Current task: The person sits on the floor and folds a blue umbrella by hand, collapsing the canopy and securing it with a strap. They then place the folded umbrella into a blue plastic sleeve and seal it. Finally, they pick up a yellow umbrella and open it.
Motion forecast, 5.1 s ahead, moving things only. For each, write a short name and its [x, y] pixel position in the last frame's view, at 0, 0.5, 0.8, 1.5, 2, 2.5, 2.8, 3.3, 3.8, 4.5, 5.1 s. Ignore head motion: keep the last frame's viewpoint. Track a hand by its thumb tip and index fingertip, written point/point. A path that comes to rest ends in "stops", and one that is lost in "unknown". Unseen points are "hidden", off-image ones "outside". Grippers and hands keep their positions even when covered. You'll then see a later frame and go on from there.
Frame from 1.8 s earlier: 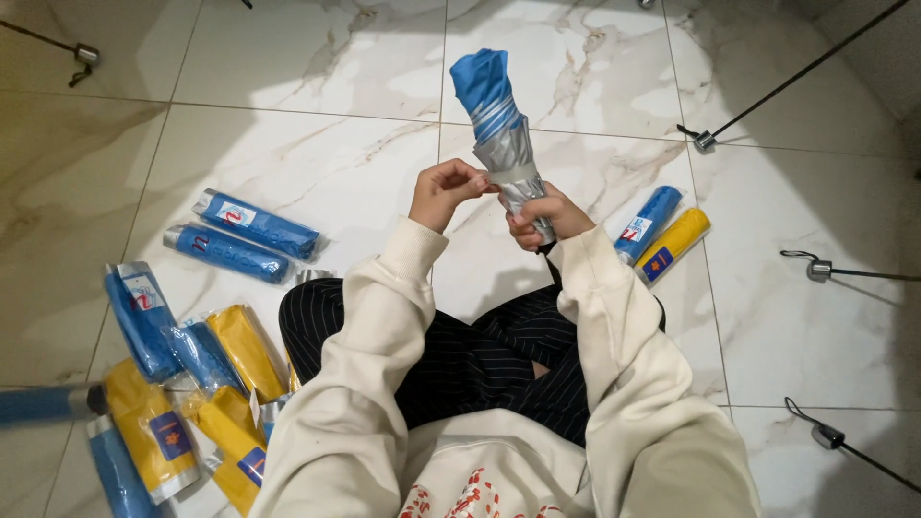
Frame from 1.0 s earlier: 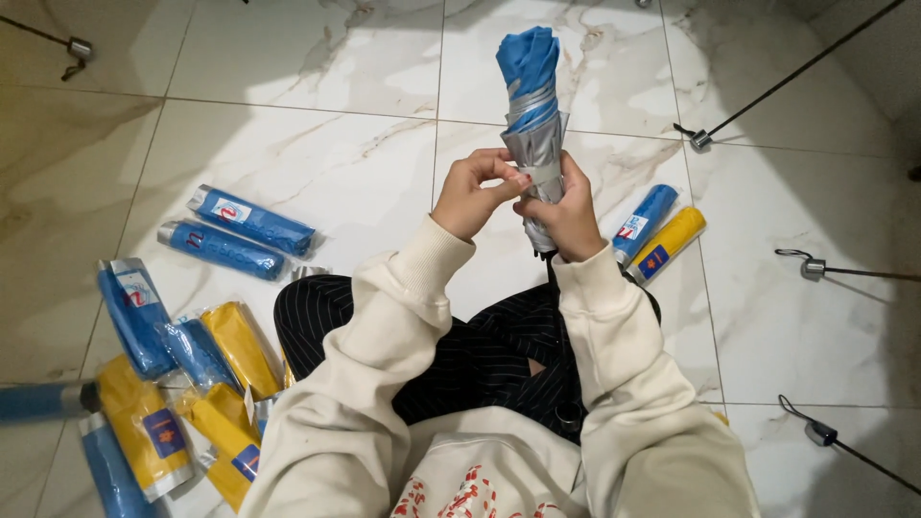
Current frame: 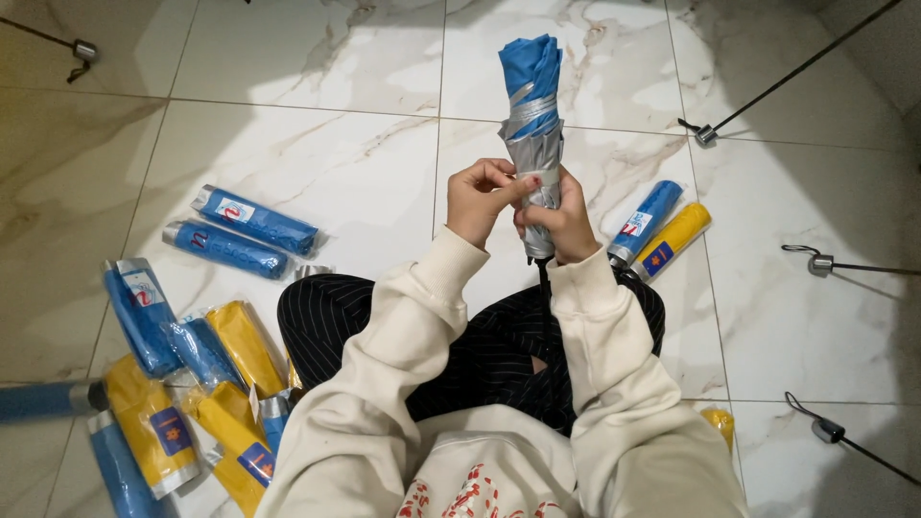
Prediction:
blue and silver folding umbrella: [534, 147] [508, 166] [498, 159] [473, 176] [278, 120] [423, 162] [429, 174] [429, 189] [379, 220] [299, 204] [425, 148]
blue fabric umbrella sleeve: [258, 222] [258, 222] [258, 222] [258, 222] [258, 222] [258, 222] [258, 222] [258, 222] [258, 222] [255, 205] [376, 203]
clear printed plastic wrapper: [252, 219] [252, 219] [252, 219] [252, 219] [252, 219] [252, 219] [252, 219] [252, 219] [252, 219] [241, 198] [362, 195]
blue sleeve in clear plastic: [229, 249] [229, 249] [229, 249] [229, 249] [229, 249] [229, 249] [229, 249] [229, 249] [229, 249] [225, 246] [269, 219]
left hand: [535, 184]/[514, 185] [541, 180]/[539, 140] [521, 164]/[521, 146] [489, 152]/[415, 77] [265, 87]/[158, 76] [395, 133]/[295, 144] [404, 145]/[315, 148] [419, 163]/[334, 150] [363, 181]/[318, 171] [286, 215]/[245, 235] [346, 239]/[352, 218]
right hand: [517, 217]/[523, 183] [501, 242]/[491, 199] [514, 243]/[509, 240] [490, 266]/[479, 253] [678, 192]/[640, 171] [586, 157]/[534, 127] [583, 163]/[537, 142] [520, 211]/[504, 227] [395, 264]/[399, 231] [314, 245]/[316, 224] [406, 190]/[423, 165]

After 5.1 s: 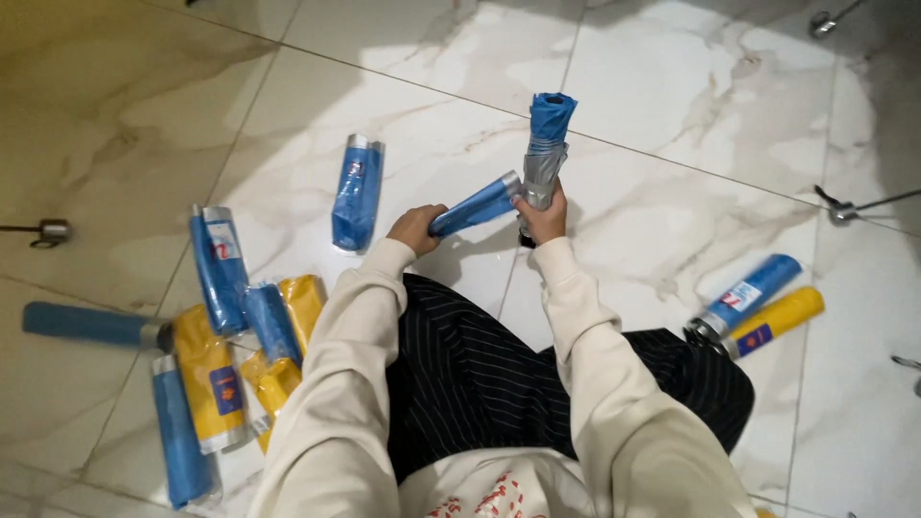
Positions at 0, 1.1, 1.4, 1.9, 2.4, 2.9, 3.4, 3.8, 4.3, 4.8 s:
blue and silver folding umbrella: [544, 161] [684, 248] [717, 286] [646, 264] [644, 290] [600, 311] [602, 287] [609, 284] [596, 297] [597, 270]
blue fabric umbrella sleeve: [475, 206] [560, 267] [650, 210] [535, 247] [503, 195] [532, 179] [538, 171] [520, 184] [575, 189] [573, 150]
clear printed plastic wrapper: [475, 206] [496, 262] [442, 259] stops
left hand: [436, 238]/[447, 217] [437, 252]/[449, 239] [457, 259]/[453, 203] [594, 253]/[549, 252] [530, 196]/[527, 191] [542, 191]/[550, 184] [576, 211]/[567, 200] [598, 220]/[548, 193] [624, 246]/[598, 218] [628, 237]/[606, 202]
right hand: [512, 202]/[535, 177] [643, 277]/[662, 267] [679, 275]/[673, 282] [594, 285]/[613, 275] [651, 312]/[636, 298] [604, 340]/[617, 308] [606, 322]/[625, 294] [601, 312]/[634, 289] [623, 294]/[585, 322] [596, 305]/[588, 304]

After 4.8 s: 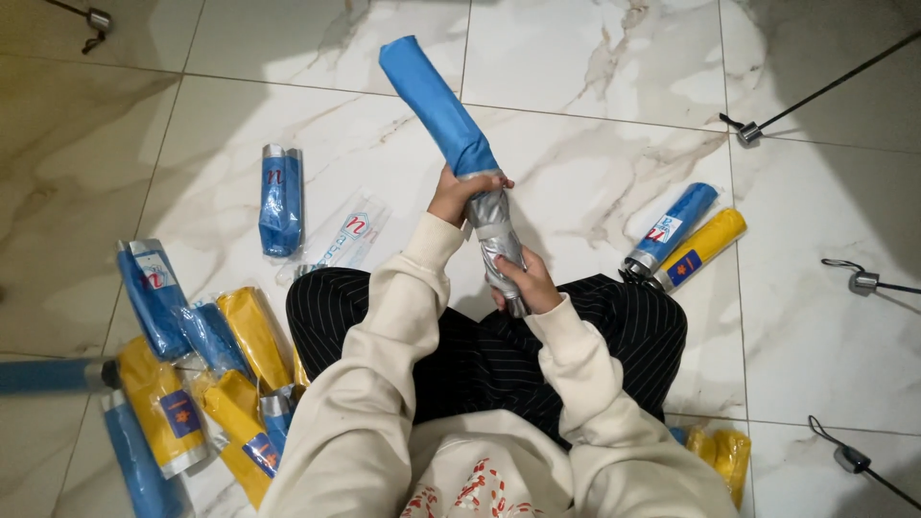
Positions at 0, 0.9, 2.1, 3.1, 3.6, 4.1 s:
blue and silver folding umbrella: [492, 223] [500, 204] [499, 225] [489, 237] [486, 227] [489, 225]
blue fabric umbrella sleeve: [440, 112] [479, 133] [493, 210] [483, 247] [482, 227] [484, 225]
left hand: [509, 184]/[489, 158] [543, 224]/[519, 195] [497, 236]/[498, 236] [480, 249]/[484, 232] [498, 263]/[495, 249] [495, 256]/[488, 237]
right hand: [496, 255]/[493, 258] [523, 240]/[494, 258] [519, 237]/[531, 227] [495, 215]/[506, 219] [488, 216]/[509, 221] [488, 210]/[509, 239]

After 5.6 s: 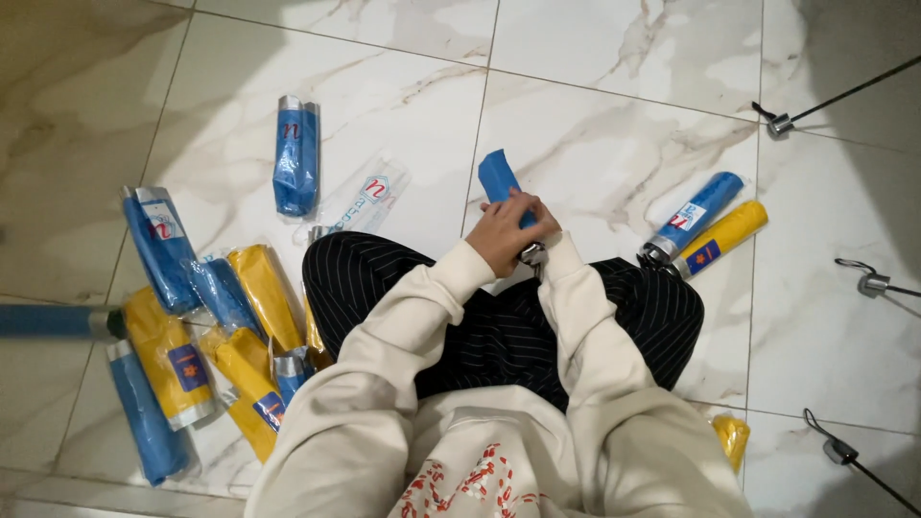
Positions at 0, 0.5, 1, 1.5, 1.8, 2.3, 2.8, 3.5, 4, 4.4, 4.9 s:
blue and silver folding umbrella: [511, 204] [522, 198] [556, 226] [575, 249] [567, 261] [561, 255] [554, 255] [543, 256] [539, 241] [505, 185] [500, 164]
blue fabric umbrella sleeve: [507, 196] [522, 198] [556, 226] [575, 249] [567, 261] [561, 255] [554, 252] [542, 252] [539, 241] [503, 182] [498, 160]
clear printed plastic wrapper: [364, 201] [366, 184] [443, 161] [473, 176] [480, 193] [542, 136] [512, 117] [508, 128] [528, 132] [451, 103] [463, 112]
left hand: [518, 249]/[545, 222] [382, 199]/[376, 155] [476, 175]/[488, 146] [524, 196]/[542, 186] [531, 205]/[543, 204] [504, 193]/[511, 164] [524, 208]/[519, 198] [514, 207]/[521, 204] [554, 185]/[530, 158] [493, 119]/[468, 112] [521, 162]/[508, 150]
right hand: [515, 180]/[486, 202] [527, 185]/[498, 191] [559, 204]/[541, 190] [555, 237]/[556, 189] [545, 254]/[545, 199] [537, 246]/[553, 188] [530, 242]/[553, 183] [532, 223]/[558, 180] [518, 228]/[560, 197] [536, 245]/[536, 224] [535, 222]/[550, 208]

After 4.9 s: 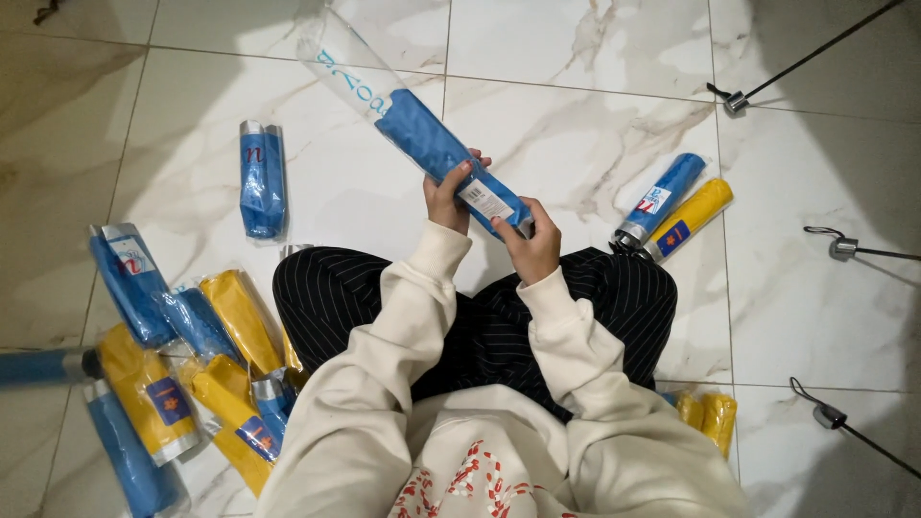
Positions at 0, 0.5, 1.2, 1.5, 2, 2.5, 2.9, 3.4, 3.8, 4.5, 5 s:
blue and silver folding umbrella: [453, 165] [436, 167] [442, 173] [445, 168] [450, 168] [459, 166] [469, 132] [471, 124] [468, 118] [492, 205] [493, 210]
blue fabric umbrella sleeve: [450, 163] [434, 166] [439, 171] [444, 167] [448, 165] [459, 166] [469, 132] [470, 121] [467, 115] [487, 213] [486, 220]
clear printed plastic wrapper: [406, 118] [393, 145] [405, 149] [407, 132] [409, 129] [439, 127] [463, 117] [467, 114] [467, 115] [487, 213] [486, 220]
left hand: [473, 162]/[461, 152] [448, 143]/[432, 149] [449, 149]/[435, 157] [465, 158]/[454, 154] [469, 163]/[461, 151] [496, 177]/[491, 162] [510, 181]/[503, 155] [518, 164]/[507, 154] [511, 145]/[490, 139] [489, 180]/[472, 200] [495, 198]/[495, 191]
right hand: [493, 219]/[507, 204] [484, 222]/[496, 200] [513, 208]/[514, 220] [513, 205]/[515, 220] [507, 211]/[512, 220] [504, 219]/[512, 196] [516, 202]/[533, 182] [514, 226]/[543, 196] [486, 237]/[523, 175] [498, 204]/[514, 194] [518, 194]/[513, 186]

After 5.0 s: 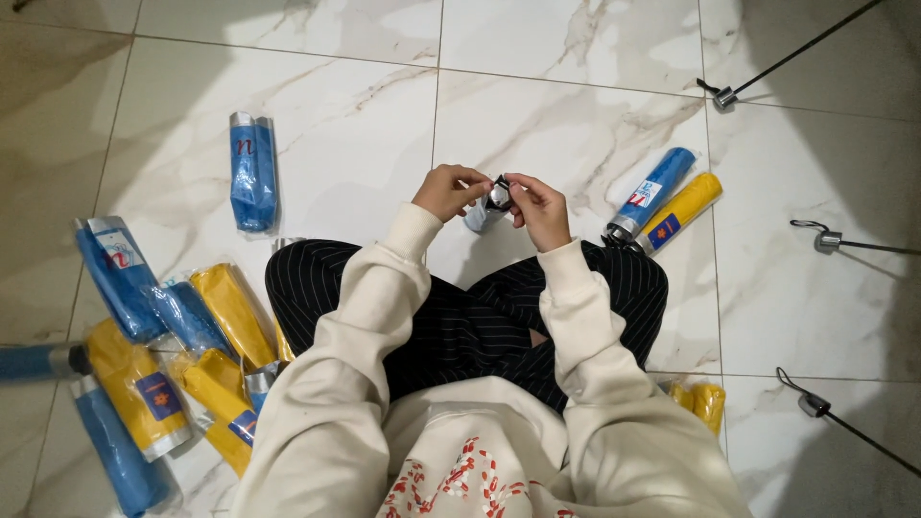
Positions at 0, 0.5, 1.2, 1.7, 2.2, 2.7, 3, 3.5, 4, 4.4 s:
blue and silver folding umbrella: [488, 201] [487, 195] [485, 193] [487, 196] [497, 208] [522, 212] [627, 169] [678, 186] [678, 187] [651, 158]
blue fabric umbrella sleeve: [481, 211] [483, 208] [482, 205] [484, 208] [494, 218] [516, 219] [631, 160] [678, 186] [678, 187] [651, 158]
clear printed plastic wrapper: [481, 211] [483, 208] [482, 205] [484, 208] [494, 218] [516, 219] [631, 160] [678, 186] [678, 187] [651, 158]
left hand: [490, 189]/[490, 183] [493, 173]/[485, 167] [482, 185]/[483, 177] [485, 192]/[495, 182] [497, 199]/[494, 199] [504, 194]/[503, 199] [626, 170]/[617, 154] [628, 231]/[640, 222] [622, 224]/[638, 202] [470, 183]/[473, 173]
right hand: [513, 185]/[508, 178] [511, 164]/[517, 164] [501, 187]/[495, 179] [508, 194]/[512, 192] [506, 200]/[511, 147] [535, 225]/[532, 186] [625, 216]/[627, 186] [632, 238]/[651, 226] [642, 211]/[662, 187] [587, 184]/[607, 156]

